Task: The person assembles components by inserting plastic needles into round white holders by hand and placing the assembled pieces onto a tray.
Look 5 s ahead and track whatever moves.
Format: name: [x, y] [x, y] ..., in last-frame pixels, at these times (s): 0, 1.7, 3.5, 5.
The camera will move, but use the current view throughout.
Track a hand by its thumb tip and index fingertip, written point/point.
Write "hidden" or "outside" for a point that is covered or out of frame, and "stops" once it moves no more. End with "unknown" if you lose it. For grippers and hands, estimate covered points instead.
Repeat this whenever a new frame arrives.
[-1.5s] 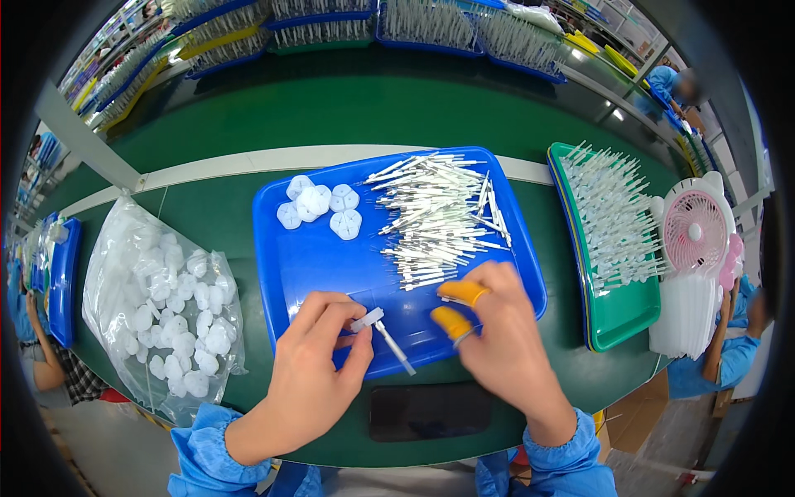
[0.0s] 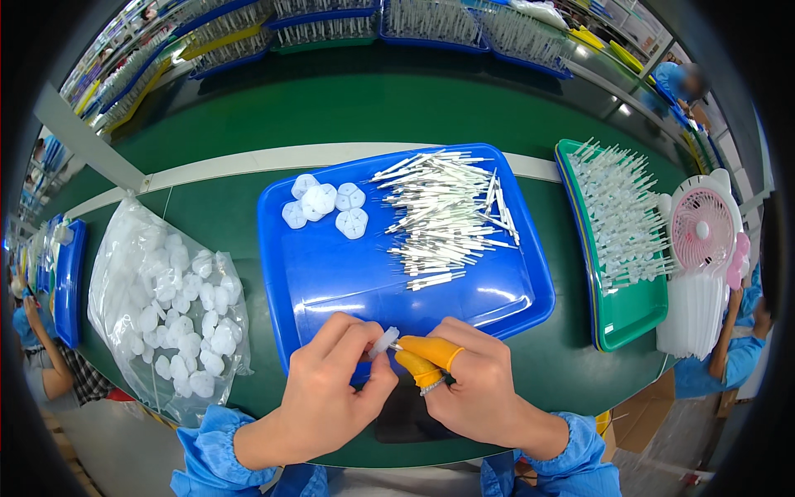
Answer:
round white holder: [384, 342] [377, 332] [396, 339] [403, 343]
left hand: [383, 356]/[382, 337] [379, 346]/[375, 329] [401, 367]/[394, 312] [406, 370]/[401, 309]
right hand: [422, 367]/[403, 343] [421, 368]/[402, 341] [457, 382]/[430, 348] [456, 392]/[422, 367]

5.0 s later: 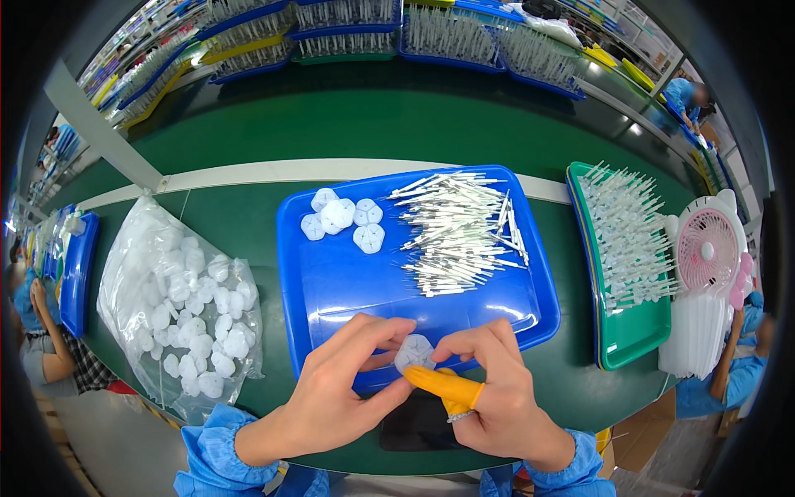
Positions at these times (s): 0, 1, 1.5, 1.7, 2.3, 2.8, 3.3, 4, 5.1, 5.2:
round white holder: [414, 355] [428, 353] [629, 314] [618, 300] hidden hidden hidden hidden hidden hidden
bunch of round white holders: [342, 219] [362, 215] [366, 231] [358, 238] [365, 326] [367, 337] [357, 333] hidden hidden hidden
round white holder: hidden hidden hidden hidden hidden hidden [365, 307] [372, 292] stops
small bunch of plastic needles: hidden hidden hidden hidden hidden [441, 285] [461, 313] [472, 306] stops
left hand: [415, 380]/[414, 322] [366, 237]/[352, 183] [370, 242]/[360, 207] [366, 241]/[349, 221] [376, 336]/[377, 306] [378, 342]/[378, 323] [357, 333]/[360, 311] [380, 340]/[396, 323] [390, 348]/[394, 340] [387, 339]/[391, 328]
right hand: [462, 404]/[430, 378] [449, 363]/[454, 341] [645, 320]/[646, 308] [638, 298]/[639, 289] [500, 340]/[506, 315] [456, 304]/[457, 297] [462, 352]/[452, 319] [443, 386]/[426, 347] [445, 384]/[425, 358] [444, 379]/[430, 352]

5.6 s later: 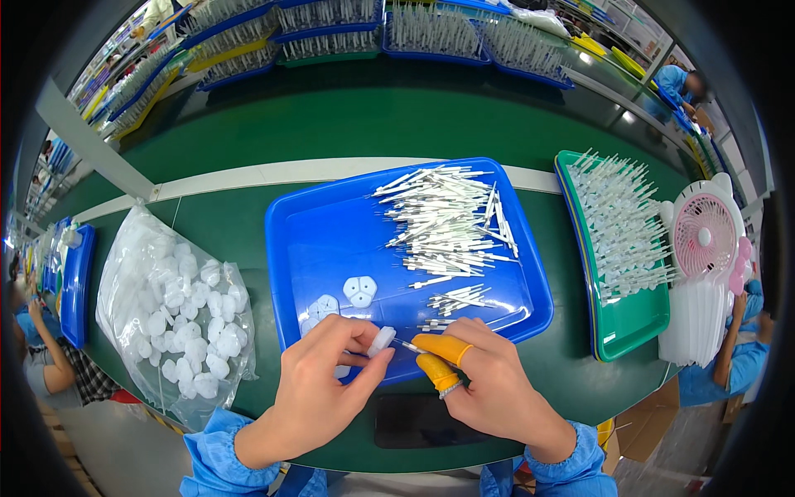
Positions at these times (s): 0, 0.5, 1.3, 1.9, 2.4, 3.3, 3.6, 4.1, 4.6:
white plastic needle: [416, 349] [408, 353] [409, 369] [409, 382] [399, 376] [382, 366] [396, 375] [391, 383] hidden
white plastic needle: hidden hidden hidden [404, 360] [404, 352] [397, 364] [407, 365] [405, 378] hidden
white plastic needle: hidden hidden hidden hidden hidden hidden [432, 332] [401, 354] [402, 350]
left hand: [383, 355]/[379, 337] [390, 363]/[382, 348] [387, 361]/[384, 342] [384, 352]/[383, 332] [387, 355]/[381, 342] [362, 339]/[366, 323] [373, 343]/[373, 331] [380, 348]/[381, 332] [388, 354]/[379, 341]
right hand: [443, 380]/[426, 348] [436, 385]/[418, 350] [424, 375]/[410, 351] [441, 379]/[408, 351] [428, 378]/[406, 349] [465, 343]/[453, 326] [465, 344]/[449, 327] [437, 378]/[403, 353] [427, 374]/[406, 345]

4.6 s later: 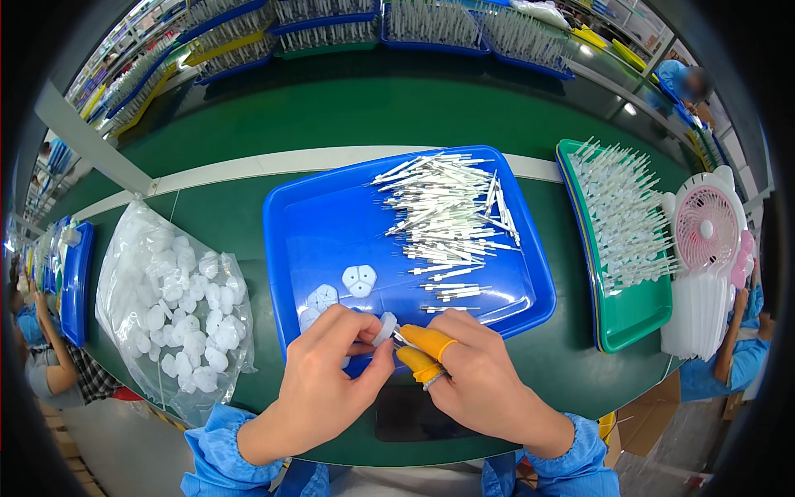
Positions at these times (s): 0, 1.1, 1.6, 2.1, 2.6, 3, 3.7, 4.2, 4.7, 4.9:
round white holder: [384, 329] [389, 341] [388, 339] [391, 343] [397, 352] [401, 353] [400, 349] [388, 360] [618, 300] [607, 284]
round white holder: [359, 280] [359, 280] [359, 280] [359, 280] [359, 280] [359, 280] [359, 280] [359, 280] [352, 277] [340, 281]
left hand: [389, 345]/[379, 331] [387, 358]/[384, 338] [403, 368]/[395, 307] [401, 367]/[399, 309] [404, 373]/[402, 310] [407, 376]/[408, 311] [403, 374]/[405, 307] [401, 399]/[398, 317] [345, 288]/[338, 267] [336, 290]/[330, 269]
right hand: [428, 364]/[406, 336] [429, 380]/[420, 363] [438, 368]/[420, 332] [449, 395]/[413, 361] [449, 389]/[416, 350] [455, 381]/[432, 350] [453, 394]/[419, 366] [430, 392]/[417, 349] [633, 303]/[634, 291] [628, 288]/[633, 272]

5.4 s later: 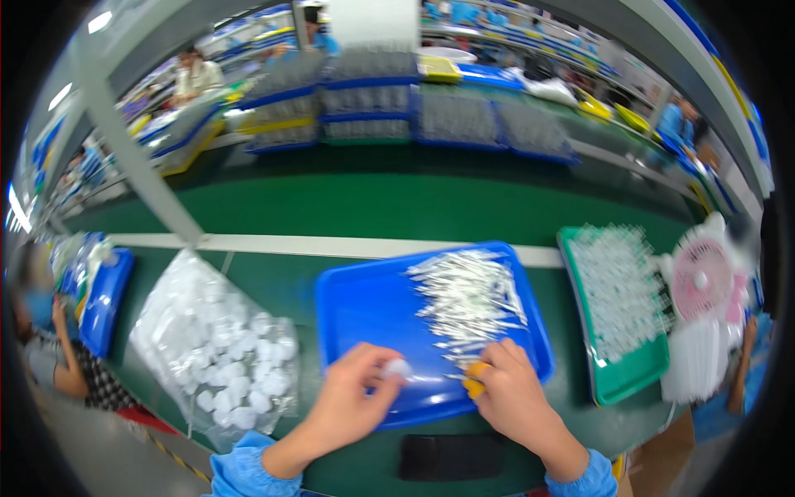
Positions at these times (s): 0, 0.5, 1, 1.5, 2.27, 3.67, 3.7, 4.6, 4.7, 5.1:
round white holder: [396, 369] [419, 382] [414, 376] [407, 384] [415, 389] [412, 386] [410, 386] [415, 395] [414, 388] [407, 381]
white plastic needle: hidden [440, 390] [444, 388] [425, 397] [428, 399] [436, 411] [435, 404] [436, 405] [437, 405] [420, 415]
left hand: [395, 376]/[397, 362] [427, 392]/[430, 382] [415, 376]/[416, 373] [408, 393]/[410, 376] [415, 400]/[411, 388] [413, 397]/[411, 383] [413, 397]/[410, 383] [413, 408]/[412, 392] [411, 400]/[409, 386] [407, 391]/[406, 379]
right hand: [474, 390]/[472, 377] [444, 400]/[437, 384] [450, 400]/[446, 387] [449, 419]/[436, 395] [441, 417]/[427, 394] [461, 415]/[438, 392] [462, 413]/[440, 390] [443, 417]/[428, 397] [451, 405]/[437, 384] [470, 398]/[456, 376]

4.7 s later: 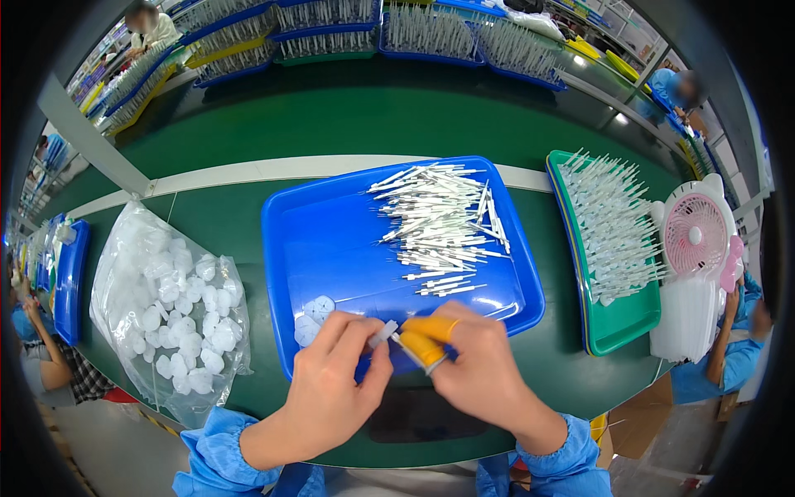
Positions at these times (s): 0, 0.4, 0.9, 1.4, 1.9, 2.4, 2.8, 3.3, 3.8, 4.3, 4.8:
round white holder: [383, 333] [374, 325] [382, 332] [383, 339] [388, 333] [391, 343] [392, 339] [401, 349] [402, 353] [398, 349] [398, 347]
white plastic needle: [411, 354] [392, 366] [404, 374] hidden hidden hidden hidden hidden hidden hidden hidden
white plastic needle: hidden [431, 323] [406, 342] [397, 348] hidden hidden hidden hidden hidden hidden hidden
left hand: [381, 348]/[377, 330] [375, 337]/[374, 322] [384, 345]/[380, 331] [382, 351]/[380, 335] [388, 353]/[384, 327] [398, 370]/[393, 314] [399, 365]/[392, 308] [404, 373]/[402, 315] [405, 377]/[406, 316] [403, 374]/[401, 312] [403, 374]/[396, 310]
right hand: [429, 353]/[410, 328] [450, 343]/[433, 317] [445, 375]/[416, 340] [420, 371]/[400, 345] [426, 362]/[408, 339] [442, 377]/[415, 340] [452, 382]/[420, 350] [450, 382]/[425, 348] [449, 385]/[427, 360] [451, 387]/[421, 354] [448, 389]/[435, 374]

